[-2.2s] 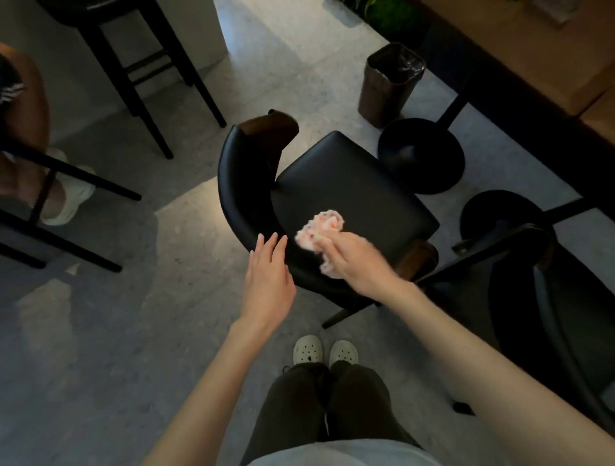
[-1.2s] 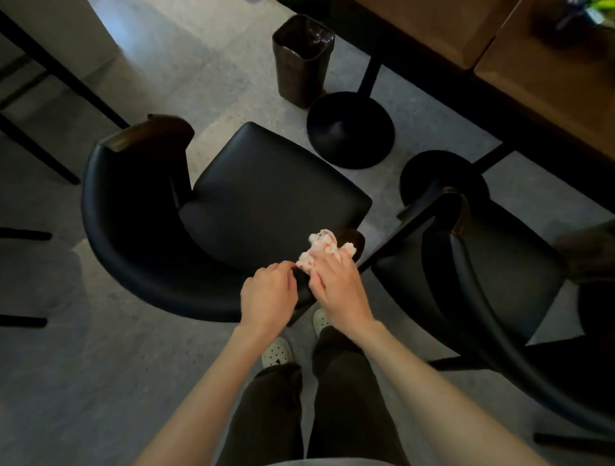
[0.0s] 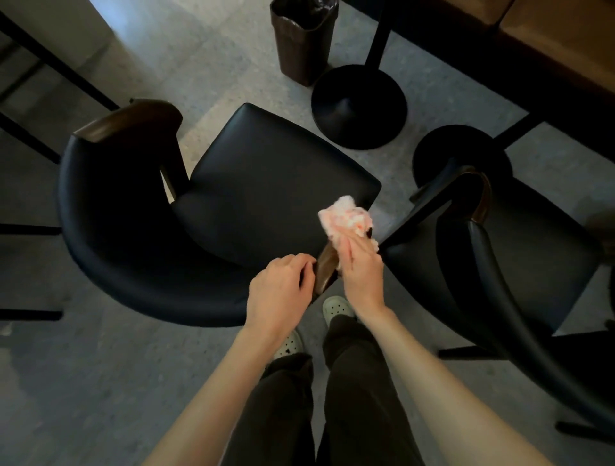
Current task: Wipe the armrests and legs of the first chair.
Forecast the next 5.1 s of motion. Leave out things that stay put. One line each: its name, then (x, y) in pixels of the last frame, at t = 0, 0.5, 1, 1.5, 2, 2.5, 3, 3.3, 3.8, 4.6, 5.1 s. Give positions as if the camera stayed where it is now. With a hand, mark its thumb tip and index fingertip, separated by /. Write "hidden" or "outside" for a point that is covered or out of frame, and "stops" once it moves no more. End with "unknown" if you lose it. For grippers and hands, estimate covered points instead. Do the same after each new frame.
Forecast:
pink dotted cloth: (346, 221) (263, 275) (257, 289) (145, 289) (154, 285) (193, 378) outside outside (331, 464) (341, 297) (345, 270)
left hand: (310, 262)/(315, 259) (188, 308)/(187, 288) (173, 353)/(157, 312) (111, 336)/(89, 291) (84, 324)/(70, 276) (111, 347)/(107, 289) outside outside (305, 460)/(305, 396) (328, 283)/(328, 285) (337, 266)/(338, 271)
right hand: (342, 238)/(333, 231) (244, 286)/(246, 285) (252, 311)/(239, 302) (96, 247)/(96, 225) (149, 285)/(154, 279) (193, 327)/(178, 306) outside outside (311, 455)/(326, 445) (360, 280)/(362, 280) (346, 253)/(359, 238)

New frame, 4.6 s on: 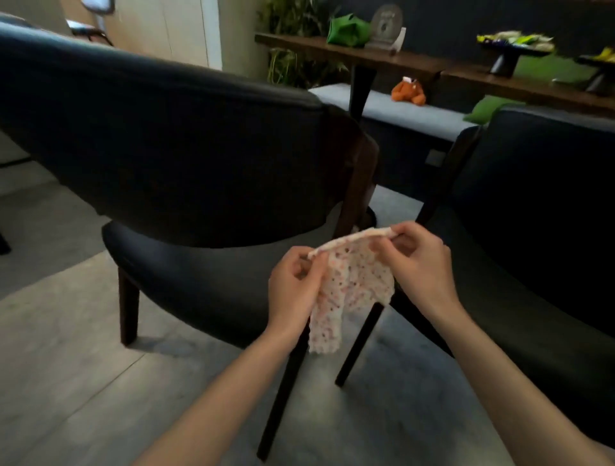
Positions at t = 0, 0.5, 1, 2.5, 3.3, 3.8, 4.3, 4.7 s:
pink dotted cloth: (348, 279) (350, 219) (323, 276) (333, 266) (360, 206) (294, 252) (304, 363) (323, 286)
left hand: (325, 252)/(325, 259) (337, 219)/(338, 231) (320, 258)/(320, 264) (332, 257)/(334, 239) (296, 238)/(294, 225) (253, 254)/(253, 243) (299, 351)/(299, 348) (302, 290)/(297, 284)
right hand: (375, 236)/(377, 235) (351, 170)/(368, 124) (328, 234)/(373, 197) (341, 224)/(372, 195) (330, 172)/(335, 149) (316, 211)/(306, 230) (362, 313)/(356, 336) (331, 254)/(357, 224)

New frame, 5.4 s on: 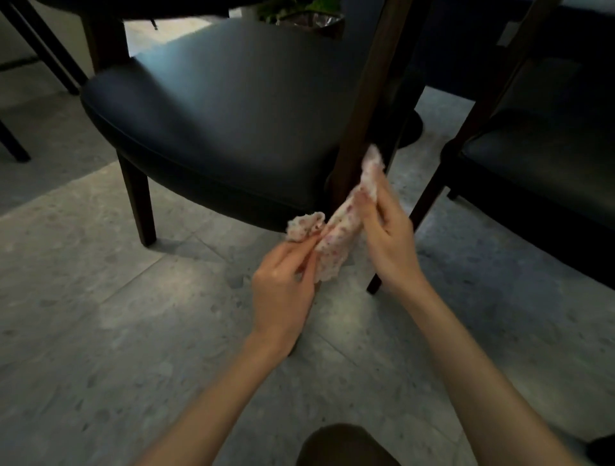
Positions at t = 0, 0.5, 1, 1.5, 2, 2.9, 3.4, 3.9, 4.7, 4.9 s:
pink dotted cloth: (336, 233) (303, 293) (295, 313) (295, 322) (295, 345) hidden hidden hidden outside outside
left hand: (317, 254)/(316, 231) (293, 294)/(298, 295) (296, 302)/(307, 295) (290, 323)/(299, 320) (277, 338)/(275, 341) unknown
right hand: (360, 192)/(360, 164) (312, 274)/(338, 241) (299, 305)/(320, 270) (295, 310)/(319, 279) (305, 322)/(318, 338) unknown

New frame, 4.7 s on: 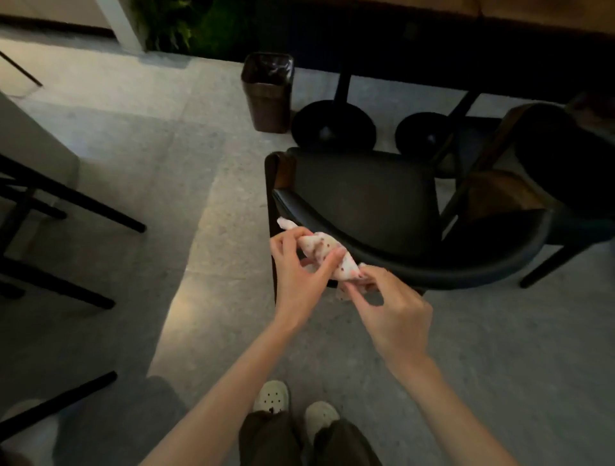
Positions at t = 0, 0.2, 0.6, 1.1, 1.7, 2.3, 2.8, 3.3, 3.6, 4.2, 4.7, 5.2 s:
pink dotted cloth: (324, 254) (332, 261) (348, 278) (412, 294) (380, 286) (447, 301) (502, 282) (451, 300) (460, 296) (341, 316) (265, 236) (271, 206)
left hand: (341, 251)/(317, 232) (343, 254)/(322, 243) (343, 266)/(329, 259) (412, 293)/(408, 286) (352, 272)/(343, 257) (428, 295)/(436, 289) (487, 292)/(489, 281) (423, 296)/(416, 289) (441, 295)/(431, 287) (315, 296)/(313, 291) (242, 218)/(242, 217) (270, 205)/(269, 190)
right hand: (350, 281)/(362, 269) (356, 275)/(363, 266) (361, 282)/(370, 265) (432, 297)/(437, 290) (394, 296)/(415, 279) (488, 292)/(490, 284) (540, 265)/(549, 260) (475, 290)/(486, 296) (482, 282)/(497, 283) (361, 314)/(359, 307) (285, 243)/(284, 229) (275, 215)/(279, 196)

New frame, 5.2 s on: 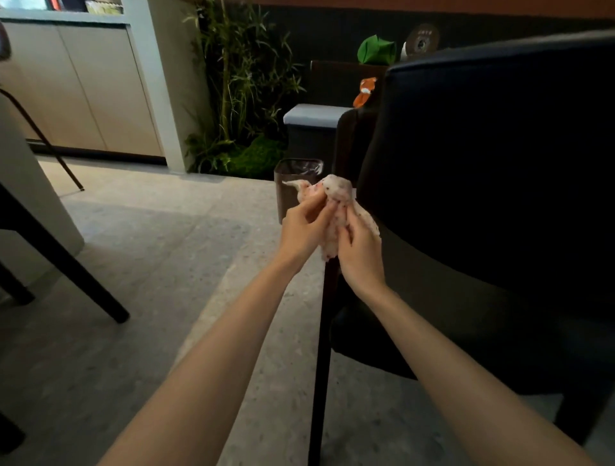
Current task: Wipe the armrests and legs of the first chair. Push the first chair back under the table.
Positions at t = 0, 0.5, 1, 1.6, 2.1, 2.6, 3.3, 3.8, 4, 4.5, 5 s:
pink dotted cloth: (333, 209) (324, 305) (319, 369) (312, 436) (316, 400) (329, 455) outside hidden hidden hidden outside
black chair with wooden armrests: (480, 259) (480, 259) (480, 259) (480, 259) (480, 259) (480, 259) (480, 259) (480, 259) (480, 259) (480, 259) (466, 281)
left hand: (332, 205)/(330, 189) (318, 291)/(321, 280) (308, 357)/(309, 357) (305, 434)/(314, 431) (308, 394)/(316, 395) (314, 440)/(319, 432) (484, 452)/(477, 428) unknown
right hand: (342, 217)/(347, 193) (334, 308)/(332, 289) (329, 379)/(336, 354) (315, 439)/(314, 432) (316, 400)/(314, 390) (330, 446)/(328, 440) outside/(506, 438) unknown

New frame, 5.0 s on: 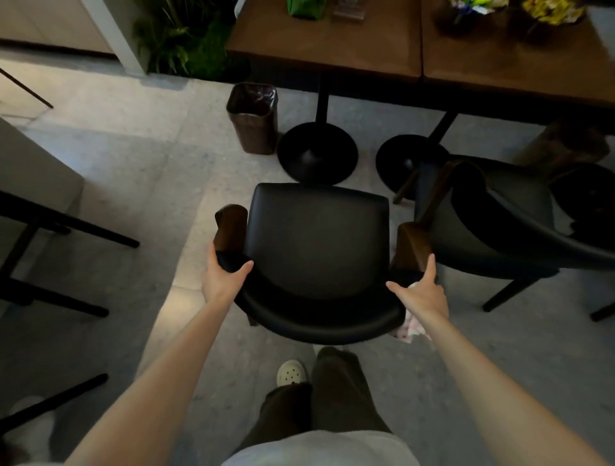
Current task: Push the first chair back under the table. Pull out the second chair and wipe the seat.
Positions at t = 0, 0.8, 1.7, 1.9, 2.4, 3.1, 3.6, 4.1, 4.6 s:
pink dotted cloth: (411, 325) (423, 323) (409, 234) (411, 227) (421, 220) (537, 264) outside outside outside
black chair with wooden armrests: (317, 264) (315, 271) (321, 218) (322, 214) (324, 204) (317, 197) stops
left hand: (253, 261)/(214, 240) (242, 260)/(214, 235) (256, 172)/(235, 153) (257, 166)/(239, 149) (263, 161)/(242, 145) (534, 254)/(531, 245) outside outside outside
right hand: (387, 278)/(435, 256) (403, 274)/(422, 270) (399, 195)/(413, 192) (399, 188)/(413, 185) (410, 171)/(427, 178) (593, 197)/(577, 199) outside outside outside

